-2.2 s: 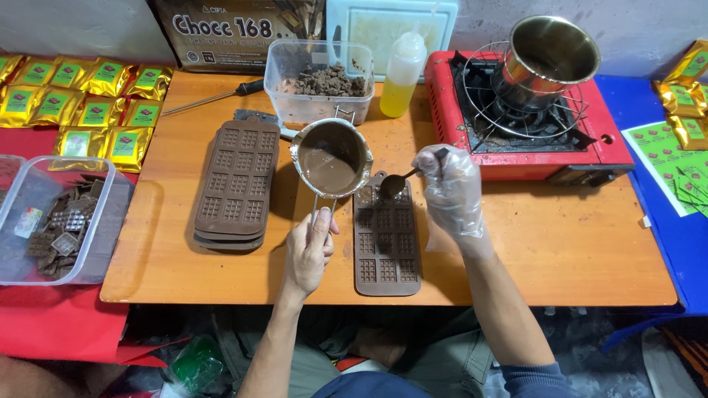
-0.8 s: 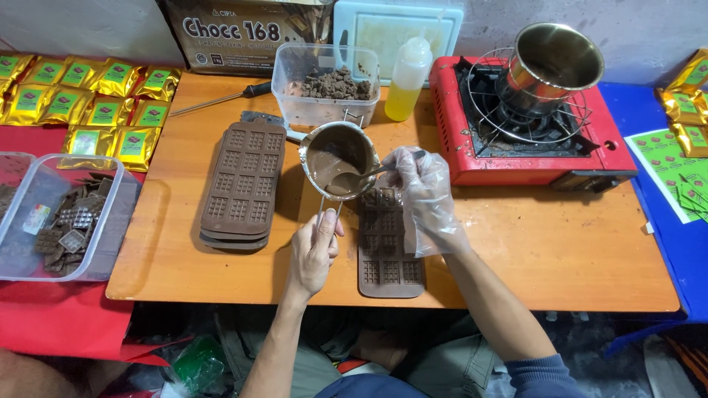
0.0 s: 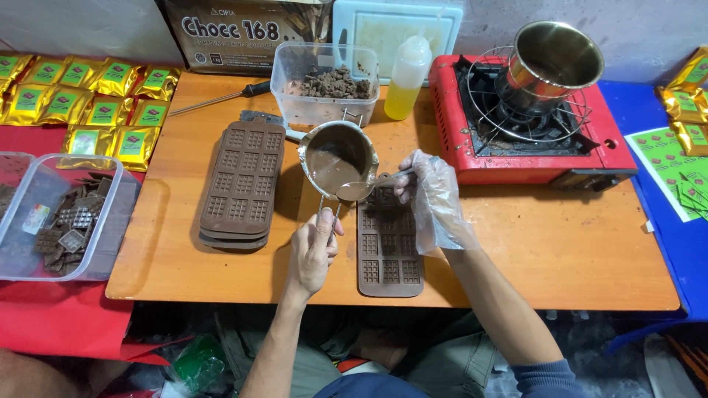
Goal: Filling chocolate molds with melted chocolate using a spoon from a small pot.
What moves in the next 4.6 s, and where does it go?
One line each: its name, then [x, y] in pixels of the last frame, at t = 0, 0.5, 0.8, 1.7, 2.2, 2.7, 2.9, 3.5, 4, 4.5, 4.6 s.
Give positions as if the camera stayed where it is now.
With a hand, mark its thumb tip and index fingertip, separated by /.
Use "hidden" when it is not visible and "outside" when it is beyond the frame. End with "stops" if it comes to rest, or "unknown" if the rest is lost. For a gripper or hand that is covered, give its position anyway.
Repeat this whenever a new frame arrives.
chocolate-coated metal spoon: [373, 185] [409, 192] [399, 200] [395, 201] [395, 198] [395, 195] [395, 195] [401, 193] [402, 194] [401, 197] [399, 199]
right hand: [408, 158]/[403, 167] [443, 155]/[437, 168] [429, 161]/[421, 177] [417, 159]/[406, 185] [421, 155]/[408, 182] [421, 157]/[407, 181] [422, 157]/[407, 181] [425, 159]/[411, 183] [418, 167]/[412, 187] [414, 171]/[407, 191] [408, 175]/[405, 195]

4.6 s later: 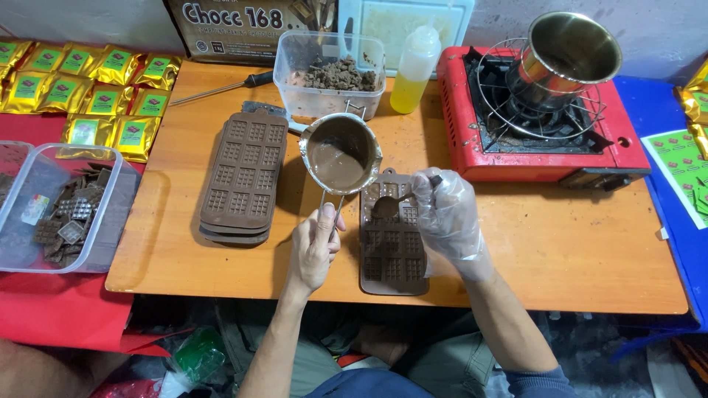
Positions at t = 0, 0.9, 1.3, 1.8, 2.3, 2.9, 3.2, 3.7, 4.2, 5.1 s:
chocolate-coated metal spoon: [405, 197] [397, 205] [401, 199] [402, 200] [397, 202] [413, 187] [420, 172] [388, 170] [377, 175] [378, 174]
right hand: [415, 172]/[412, 192] [409, 176]/[405, 195] [414, 174]/[413, 195] [409, 179]/[416, 198] [399, 190]/[405, 207] [449, 153]/[426, 180] [463, 144]/[445, 160] [419, 154]/[403, 166] [410, 142]/[397, 162] [410, 152]/[397, 163]

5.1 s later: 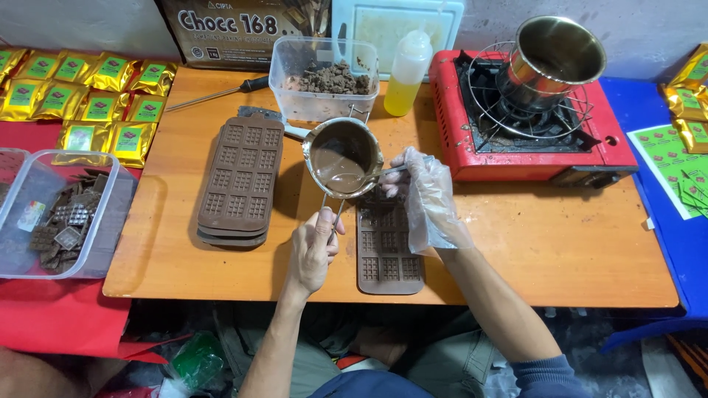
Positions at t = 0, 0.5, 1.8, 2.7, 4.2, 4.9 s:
chocolate-coated metal spoon: [373, 175] [371, 175] [410, 176] [401, 180] stops
left hand: [328, 210]/[343, 235] [327, 212]/[343, 236] [314, 207]/[337, 230] [311, 206]/[337, 228] stops
right hand: [403, 152]/[391, 164] [400, 147]/[389, 163] [447, 148]/[433, 160] [433, 153]/[416, 167] [434, 151]/[418, 167] [429, 150]/[412, 167]

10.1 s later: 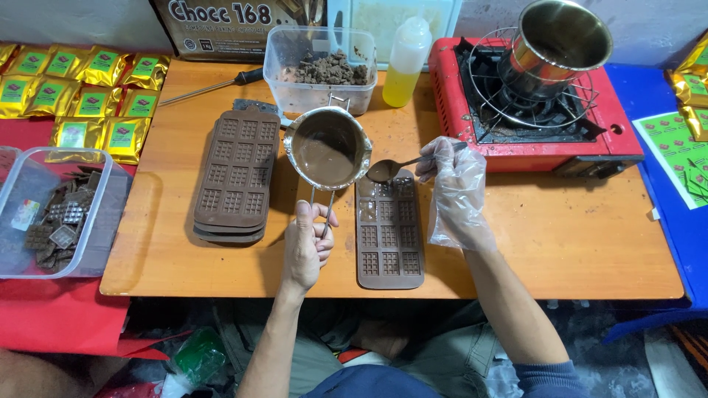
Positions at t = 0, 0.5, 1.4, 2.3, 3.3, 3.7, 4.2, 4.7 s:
chocolate-coated metal spoon: [408, 163] [409, 163] [414, 166] [412, 165] [403, 146] [371, 162] [371, 159] [364, 170]
right hand: [441, 137]/[421, 153] [443, 138]/[423, 153] [454, 136]/[433, 153] [447, 137]/[427, 157] [463, 123]/[428, 138] [381, 158]/[376, 164] [392, 150]/[385, 161] [398, 143]/[386, 158]

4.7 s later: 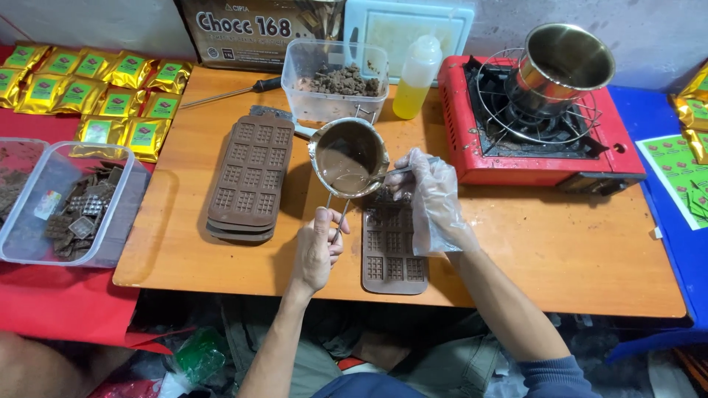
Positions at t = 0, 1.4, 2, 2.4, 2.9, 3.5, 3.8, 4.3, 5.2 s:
chocolate-coated metal spoon: [374, 176] [435, 178] [428, 183] [426, 185] [425, 182] [426, 180] [427, 180] [432, 178] [435, 181]
right hand: [407, 152]/[395, 165] [477, 149]/[461, 165] [470, 150]/[448, 170] [464, 152]/[443, 172] [463, 150]/[442, 172] [465, 150]/[442, 170] [466, 150]/[444, 169] [469, 149]/[447, 170] [474, 149]/[452, 170]

